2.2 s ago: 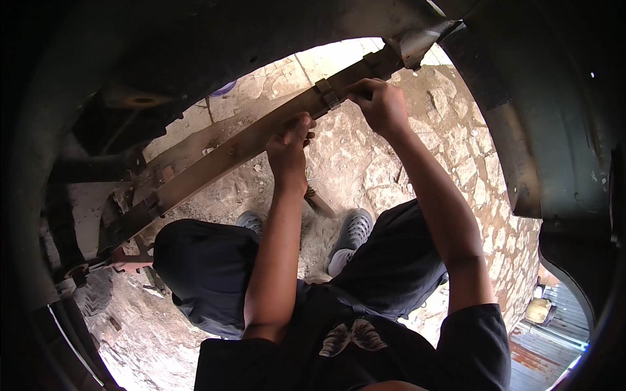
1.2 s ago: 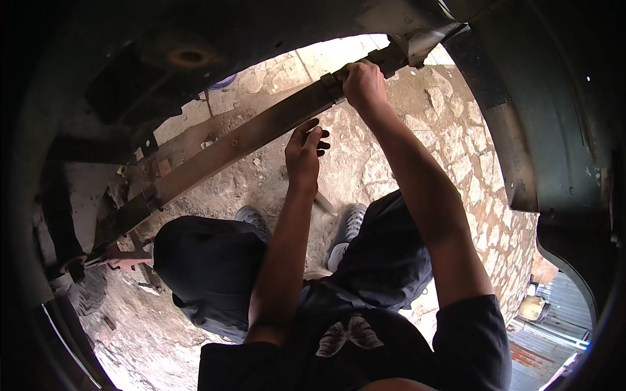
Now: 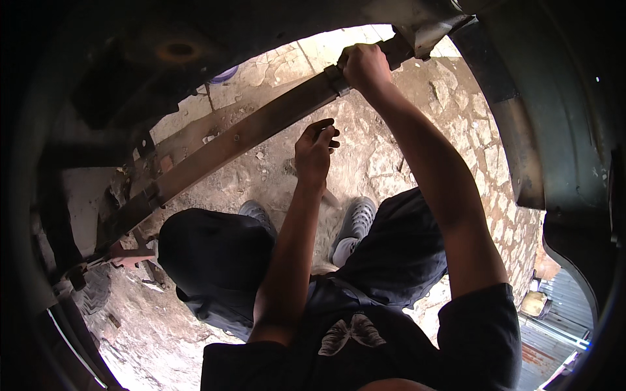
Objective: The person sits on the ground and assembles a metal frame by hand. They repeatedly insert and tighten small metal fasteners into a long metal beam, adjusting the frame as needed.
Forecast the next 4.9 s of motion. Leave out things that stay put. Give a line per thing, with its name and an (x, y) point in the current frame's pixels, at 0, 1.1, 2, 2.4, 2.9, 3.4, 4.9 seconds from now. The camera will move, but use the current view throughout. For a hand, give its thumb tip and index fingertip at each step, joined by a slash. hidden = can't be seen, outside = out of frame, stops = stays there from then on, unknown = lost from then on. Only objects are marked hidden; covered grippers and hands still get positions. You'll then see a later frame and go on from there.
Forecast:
small dark piece of sandpaper: (342, 60) (341, 73) (342, 75) (344, 63) (342, 69) (378, 89) (346, 75)
left hand: (331, 128)/(333, 122) (327, 129)/(332, 126) (325, 132)/(329, 130) (328, 128)/(332, 124) (337, 126)/(337, 122) (343, 127)/(341, 122) (339, 119)/(334, 89)
right hand: (347, 62)/(345, 64) (348, 72)/(343, 69) (345, 74)/(342, 70) (347, 65)/(345, 62) (346, 67)/(343, 65) (373, 91)/(374, 85) (352, 74)/(344, 68)

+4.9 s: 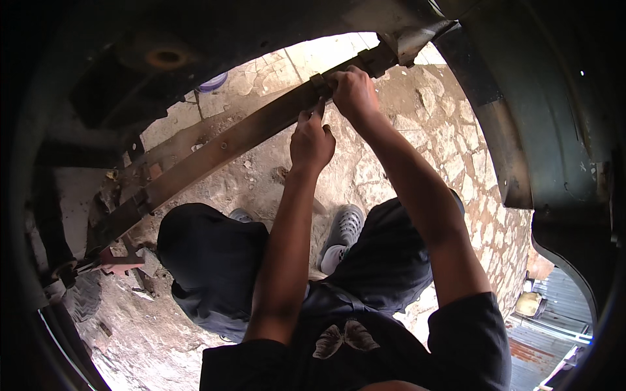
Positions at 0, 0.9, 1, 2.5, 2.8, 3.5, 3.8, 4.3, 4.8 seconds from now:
small dark piece of sandpaper: (333, 83) (360, 83) (359, 79) (331, 76) (327, 66) (342, 89) (326, 66) (329, 70) (329, 71)
left hand: (325, 127)/(320, 97) (332, 119)/(330, 103) (329, 113)/(327, 101) (311, 111)/(317, 102) (316, 115)/(321, 105) (311, 114)/(323, 102) (323, 121)/(321, 114) (319, 118)/(321, 112) (318, 118)/(319, 110)
right hand: (338, 82)/(330, 77) (359, 82)/(359, 75) (357, 78)/(354, 73) (337, 76)/(335, 80) (334, 71)/(333, 72) (348, 86)/(343, 88) (332, 68)/(330, 68) (336, 72)/(332, 72) (334, 73)/(332, 74)

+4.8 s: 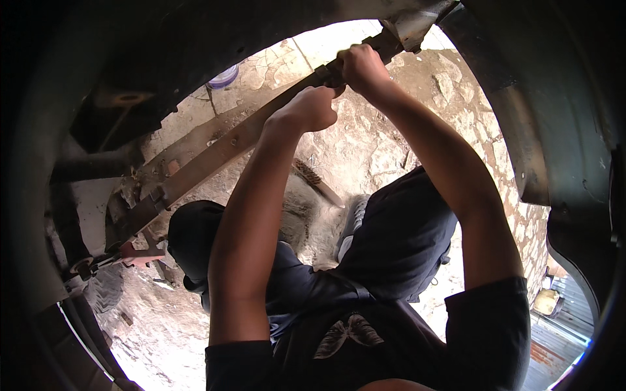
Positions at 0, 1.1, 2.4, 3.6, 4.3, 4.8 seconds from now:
small dark piece of sandpaper: (339, 62) (371, 85) (328, 59) (330, 65) (325, 66) (322, 54)
left hand: (329, 110)/(330, 101) (366, 83)/(366, 81) (333, 58)/(328, 51) (349, 72)/(337, 70) (345, 71)/(333, 70) (339, 59)/(326, 57)
right hand: (344, 63)/(342, 64) (378, 90)/(371, 81) (391, 98)/(393, 81) (414, 113)/(410, 105) (418, 112)/(414, 105) (413, 110)/(409, 101)

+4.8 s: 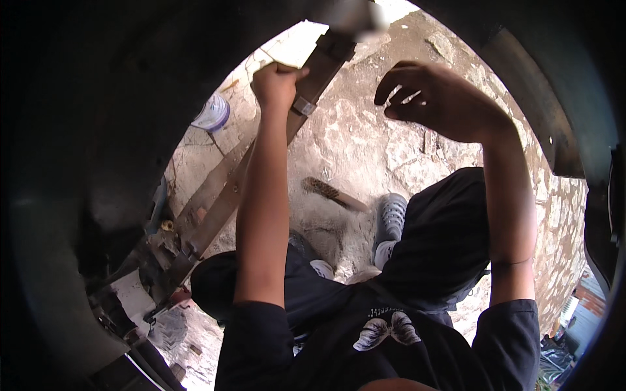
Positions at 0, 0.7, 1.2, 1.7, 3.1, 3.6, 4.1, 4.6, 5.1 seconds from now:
small dark piece of sandpaper: (289, 71) (283, 79) (287, 77) (287, 77) (300, 60) (300, 67) (300, 69) (305, 76) (303, 80)
left hand: (307, 69)/(295, 72) (302, 78)/(292, 80) (309, 76)/(296, 79) (308, 77)/(295, 80) (321, 63)/(307, 64) (320, 71)/(306, 72) (317, 75)/(304, 75) (329, 82)/(312, 83) (327, 84)/(312, 87)
right hand: (389, 109)/(384, 98) (379, 95)/(376, 85) (382, 86)/(376, 76) (388, 88)/(383, 78) (393, 100)/(387, 90) (398, 99)/(390, 89) (398, 104)/(394, 95) (381, 110)/(375, 103) (396, 109)/(390, 101)

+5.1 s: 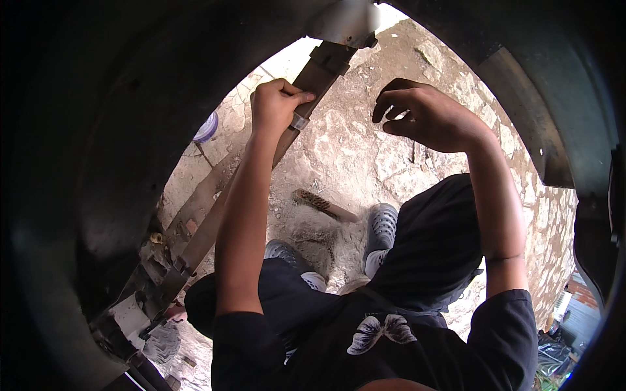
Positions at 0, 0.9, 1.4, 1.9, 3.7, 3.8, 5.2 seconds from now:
small dark piece of sandpaper: (290, 93) (304, 75) (309, 75) (306, 83) (301, 78) (300, 76) (292, 72)
left hand: (313, 97)/(299, 100) (325, 74)/(313, 76) (328, 74)/(316, 74) (325, 83)/(311, 84) (323, 81)/(307, 82) (323, 79)/(307, 80) (311, 74)/(295, 78)
right hand: (386, 124)/(380, 116) (385, 116)/(377, 109) (392, 122)/(384, 114) (396, 123)/(391, 114) (387, 120)/(387, 108) (384, 119)/(384, 107) (342, 123)/(342, 114)

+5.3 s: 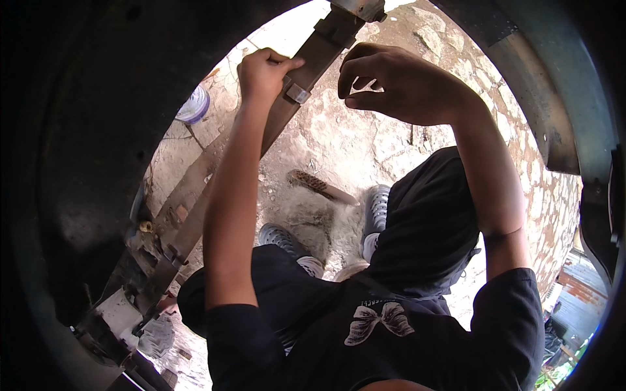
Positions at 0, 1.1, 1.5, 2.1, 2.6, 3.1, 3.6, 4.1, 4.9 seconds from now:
wooden-handled wire brush: (322, 188) (322, 188) (322, 188) (322, 188) (322, 188) (322, 188) (320, 183) (321, 186) (385, 93)
small dark piece of sandpaper: (277, 63) (288, 33) (279, 61) (279, 65) (285, 47) (231, 146) (315, 207) (319, 205) hidden
left hand: (302, 62)/(285, 65) (316, 37)/(297, 39) (302, 62)/(285, 67) (302, 65)/(285, 72) (307, 49)/(289, 53) (246, 128)/(249, 142) (303, 196)/(312, 197) (310, 195)/(315, 196) (316, 128)/(309, 125)
right hand: (349, 97)/(348, 92) (360, 99)/(359, 92) (373, 102)/(371, 96) (374, 105)/(372, 100) (374, 114)/(374, 109) (335, 124)/(336, 109) (345, 198)/(345, 180) (344, 198)/(346, 179) (409, 124)/(408, 97)

